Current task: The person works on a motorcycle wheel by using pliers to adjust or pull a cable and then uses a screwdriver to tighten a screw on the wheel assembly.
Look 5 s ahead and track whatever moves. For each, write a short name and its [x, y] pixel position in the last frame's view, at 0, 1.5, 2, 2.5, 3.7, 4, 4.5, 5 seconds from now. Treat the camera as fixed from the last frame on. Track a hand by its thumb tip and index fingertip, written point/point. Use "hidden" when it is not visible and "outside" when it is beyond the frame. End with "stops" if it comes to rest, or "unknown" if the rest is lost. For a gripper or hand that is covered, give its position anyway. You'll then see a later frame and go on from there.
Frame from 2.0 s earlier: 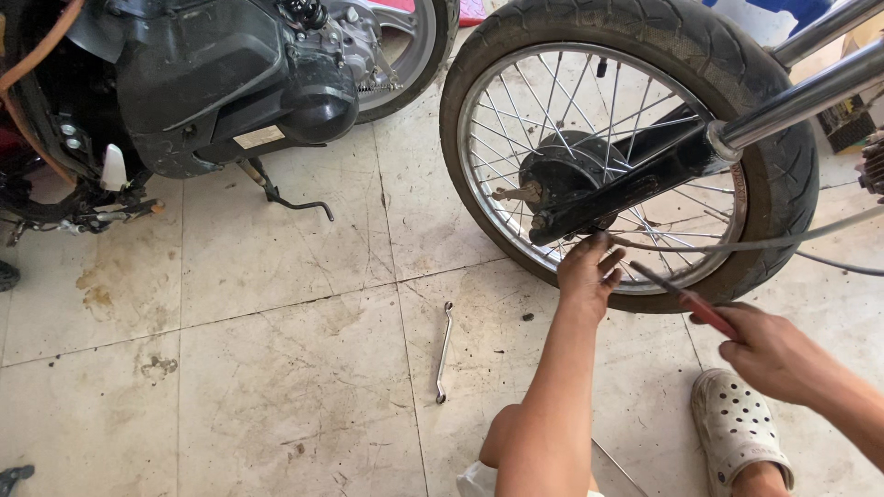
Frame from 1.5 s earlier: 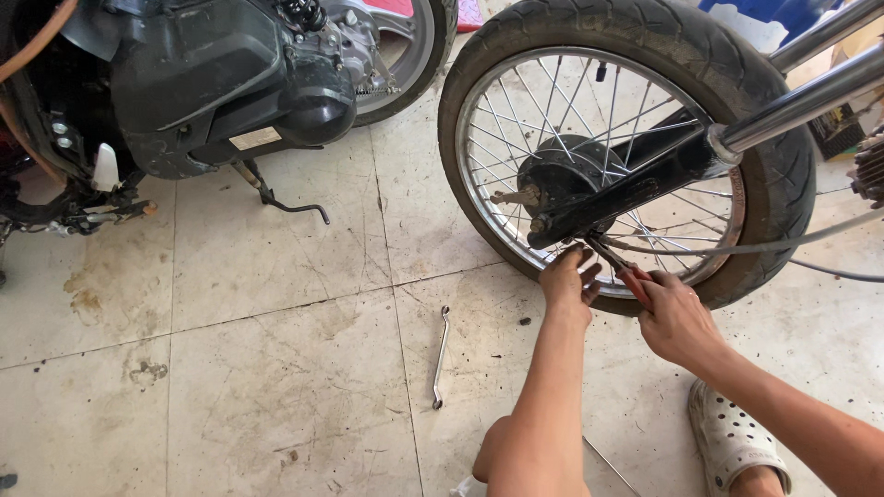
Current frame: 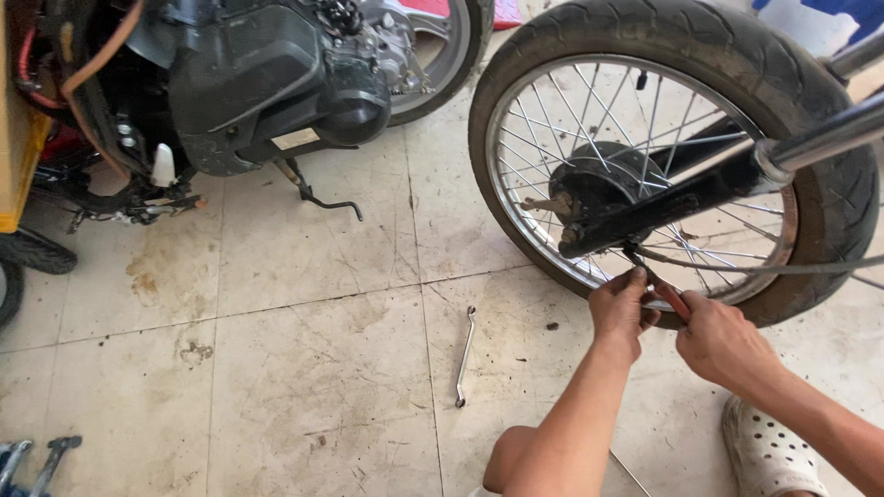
left hand: [646, 267]/[647, 273] [645, 171]/[642, 214] [638, 174]/[631, 212] stops
right hand: [694, 334]/[686, 324] [675, 321]/[680, 290] [668, 312]/[673, 317] [676, 321]/[671, 317] [660, 310]/[647, 303] [660, 310]/[654, 305] [654, 318]/[660, 316] [671, 296]/[705, 291]

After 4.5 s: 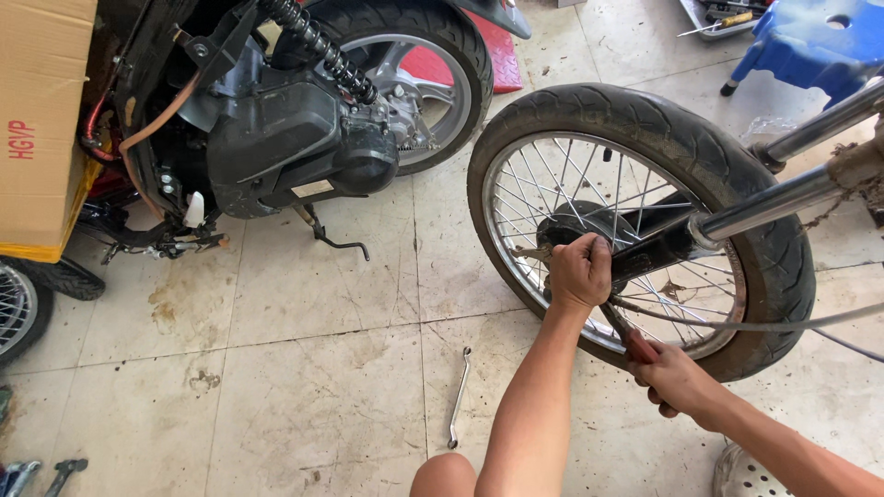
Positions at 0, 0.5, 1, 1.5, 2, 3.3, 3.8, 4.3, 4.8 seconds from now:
red-handled pliers: [633, 340] [644, 333] [650, 340] [645, 341] [642, 335] [661, 364] [653, 344] [654, 349] [651, 357]
left hand: [601, 239]/[601, 264] [604, 241]/[599, 268] [604, 240]/[600, 268] [608, 240]/[606, 266] [607, 239]/[600, 266] [605, 300]/[609, 320] [605, 306]/[610, 321] stops
right hand: [632, 369]/[637, 367] [646, 348]/[678, 345] [656, 360]/[685, 350] [671, 372]/[662, 356] [670, 365]/[656, 354] [666, 400]/[665, 384] [662, 382]/[671, 336] [662, 378]/[658, 365] [654, 388]/[645, 375]

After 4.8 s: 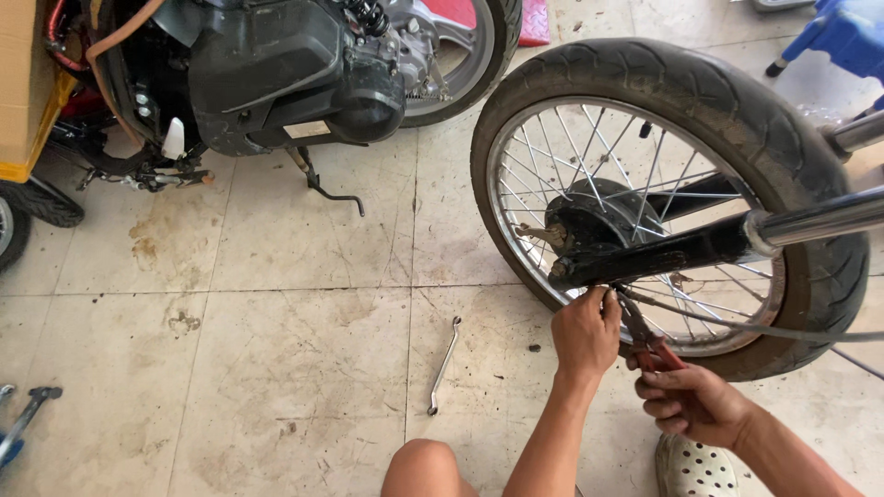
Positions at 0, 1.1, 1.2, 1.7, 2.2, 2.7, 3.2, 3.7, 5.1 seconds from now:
red-handled pliers: [649, 348] [655, 355] [660, 356] [659, 362] [664, 347] [649, 360] [669, 372] [671, 319] [656, 314]
left hand: [611, 291]/[610, 306] [666, 237]/[646, 272] [666, 239]/[647, 271] [670, 241]/[650, 274] [576, 271]/[580, 280] [624, 295]/[625, 308] [619, 297]/[625, 318] [617, 302]/[626, 317] [620, 306]/[622, 301]
right hand: [648, 379]/[640, 365] [657, 400]/[643, 379] [680, 399]/[668, 358] [662, 407]/[657, 385] [672, 362]/[687, 367] [643, 398]/[641, 369] [674, 419]/[679, 360] [662, 333]/[713, 291] [673, 323]/[699, 310]

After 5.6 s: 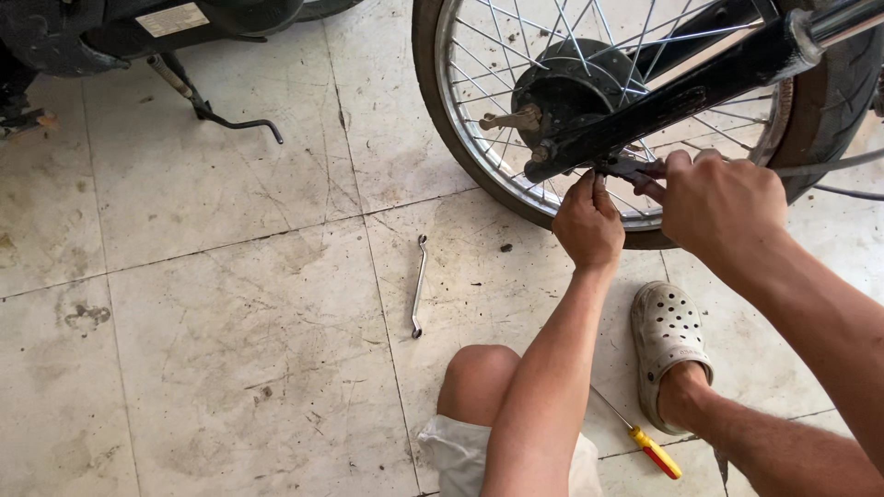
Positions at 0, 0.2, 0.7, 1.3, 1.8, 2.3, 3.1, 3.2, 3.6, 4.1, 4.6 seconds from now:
red-handled pliers: [649, 175] [643, 193] [611, 281] [646, 204] [678, 234] [649, 213] [624, 212] [628, 213] [639, 213] [643, 193] [659, 208]
left hand: [598, 177]/[596, 172] [597, 178]/[600, 171] [562, 143]/[544, 118] [521, 156]/[520, 166] [602, 168]/[599, 163] [590, 174]/[594, 181] [626, 181]/[619, 189] [644, 191]/[645, 207] [639, 181]/[654, 208] [639, 173]/[651, 188] [666, 192]/[661, 199]
right hand: [655, 181]/[690, 185] [658, 213]/[667, 220] [601, 314]/[595, 301] [653, 216]/[678, 186] [688, 269]/[690, 261] [661, 241]/[664, 200] [622, 252]/[617, 244] [620, 251]/[612, 244] [631, 236]/[631, 248] [684, 204]/[680, 182] [681, 243]/[647, 218]

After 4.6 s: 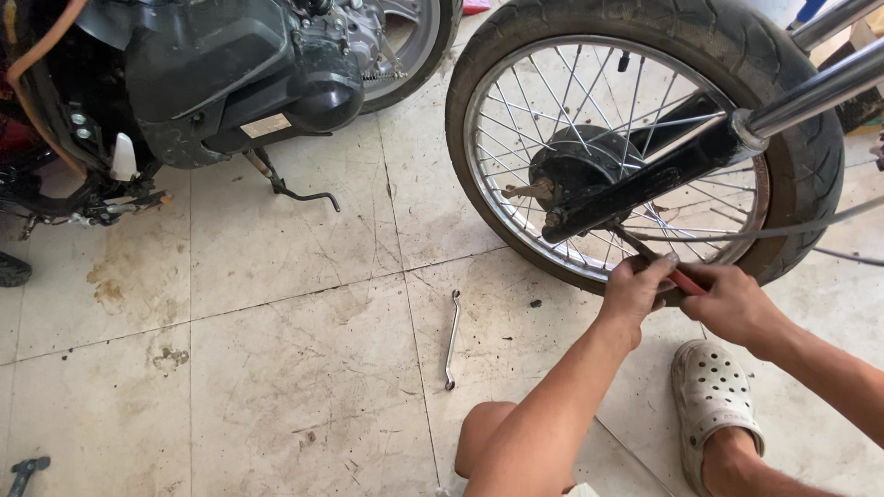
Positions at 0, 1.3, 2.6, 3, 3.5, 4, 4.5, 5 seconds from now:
red-handled pliers: [670, 271] [649, 286] [641, 267] [637, 268] [648, 276] [630, 277] [648, 286] [640, 283]
left hand: [674, 257]/[672, 262] [664, 280]/[632, 297] [634, 241]/[647, 270] [639, 250]/[647, 278] [706, 205]/[665, 175] [712, 176]/[672, 159] [703, 172]/[661, 161] [693, 174]/[659, 155]
right hand: [694, 304]/[661, 279] [666, 322]/[648, 300] [654, 313]/[642, 299] [650, 315]/[633, 296] [648, 301]/[660, 308] [617, 310]/[624, 320] [630, 313]/[636, 308] [652, 320]/[650, 325]

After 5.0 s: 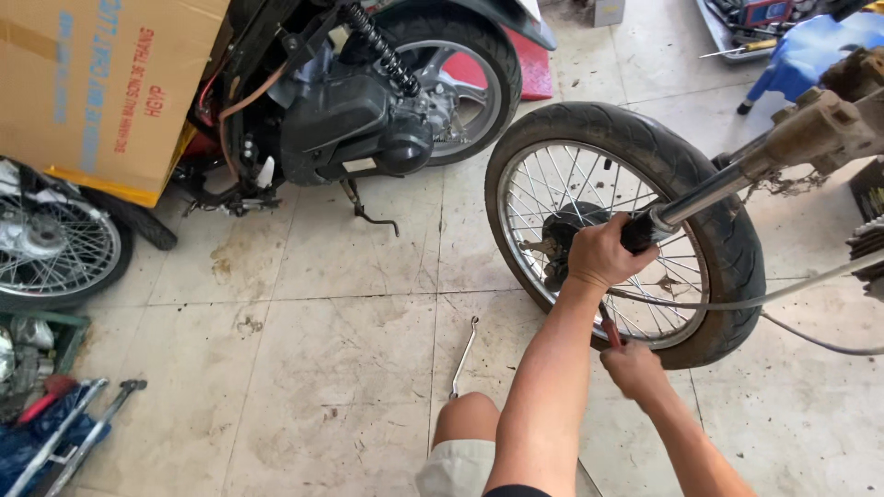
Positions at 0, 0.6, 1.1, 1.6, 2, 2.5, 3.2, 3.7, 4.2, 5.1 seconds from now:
red-handled pliers: [610, 329] [598, 330] [607, 328] [621, 311] [608, 326] [626, 320] [643, 346] [658, 297] [670, 291] [635, 323]
left hand: [653, 244]/[630, 226] [646, 233]/[625, 221] [652, 237]/[627, 223] [660, 228]/[632, 222] [571, 297]/[584, 303] [606, 279]/[599, 278] [604, 282]/[613, 284] [603, 285]/[610, 287] [605, 285]/[621, 287] [596, 285]/[604, 292]
right hand: [614, 360]/[616, 366] [594, 356]/[593, 349] [602, 353]/[604, 351] [619, 319]/[642, 329] [605, 362]/[611, 350] [633, 355]/[649, 339] [650, 384]/[651, 367] [684, 329]/[688, 312] [700, 322]/[698, 300] [641, 370]/[643, 339]

